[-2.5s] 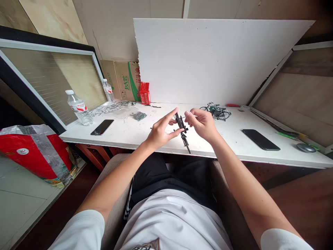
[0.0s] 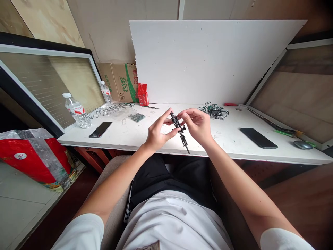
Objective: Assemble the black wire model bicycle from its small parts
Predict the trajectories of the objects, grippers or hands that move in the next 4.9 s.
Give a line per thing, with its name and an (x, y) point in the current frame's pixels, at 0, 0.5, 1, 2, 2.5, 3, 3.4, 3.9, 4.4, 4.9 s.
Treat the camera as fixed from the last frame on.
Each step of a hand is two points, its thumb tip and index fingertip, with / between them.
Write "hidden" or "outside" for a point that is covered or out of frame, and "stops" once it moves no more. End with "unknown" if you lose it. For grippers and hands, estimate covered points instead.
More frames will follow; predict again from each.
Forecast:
black wire model bicycle: (180, 131) (182, 133) (179, 130) (177, 127) (178, 128) (178, 128) (175, 128) (173, 127) (168, 122) (169, 122)
left hand: (179, 130)/(171, 108) (182, 133)/(177, 112) (178, 128)/(170, 107) (177, 125)/(170, 107) (173, 120)/(166, 105) (175, 121)/(170, 120) (176, 123)/(172, 120) (173, 124)/(171, 121) (171, 122)/(171, 117) (170, 121)/(170, 118)
right hand: (182, 114)/(179, 117) (184, 112)/(182, 125) (177, 123)/(180, 110) (177, 117)/(172, 112) (179, 113)/(170, 113) (180, 112)/(168, 117) (180, 113)/(169, 116) (177, 114)/(169, 115) (174, 119)/(171, 115) (173, 123)/(175, 118)

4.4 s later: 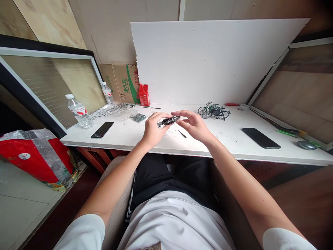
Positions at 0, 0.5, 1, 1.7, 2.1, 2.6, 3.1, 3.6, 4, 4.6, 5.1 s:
black wire model bicycle: (169, 122) (170, 122) (171, 123) (173, 129) (174, 129) (177, 130) (175, 128) (171, 123) (170, 121) stops
left hand: (172, 122)/(173, 117) (172, 121)/(172, 119) (173, 123)/(173, 122) (170, 124)/(173, 124) (172, 121)/(165, 115) (174, 122)/(172, 121) (178, 128)/(175, 118) (172, 124)/(171, 117) (171, 124)/(169, 114) (167, 122)/(170, 114) (166, 123)/(168, 115)
right hand: (176, 119)/(172, 115) (174, 123)/(176, 118) (173, 126)/(172, 118) (176, 123)/(175, 125) (177, 120)/(177, 122) (178, 117)/(176, 119) (176, 116)/(177, 121) (172, 121)/(174, 123) (174, 123)/(174, 121) (171, 122)/(175, 124) (171, 122)/(171, 125)

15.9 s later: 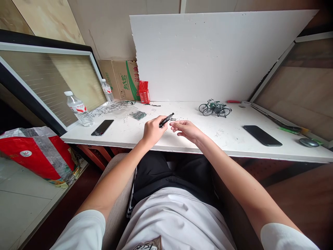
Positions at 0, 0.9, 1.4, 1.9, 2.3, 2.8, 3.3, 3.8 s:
right hand: (171, 123)/(171, 127) (170, 122)/(173, 128) (170, 121)/(171, 126) (170, 123)/(171, 128) (169, 126)/(174, 128) (170, 122)/(170, 127) (175, 122)/(177, 124) (186, 128)/(187, 129)

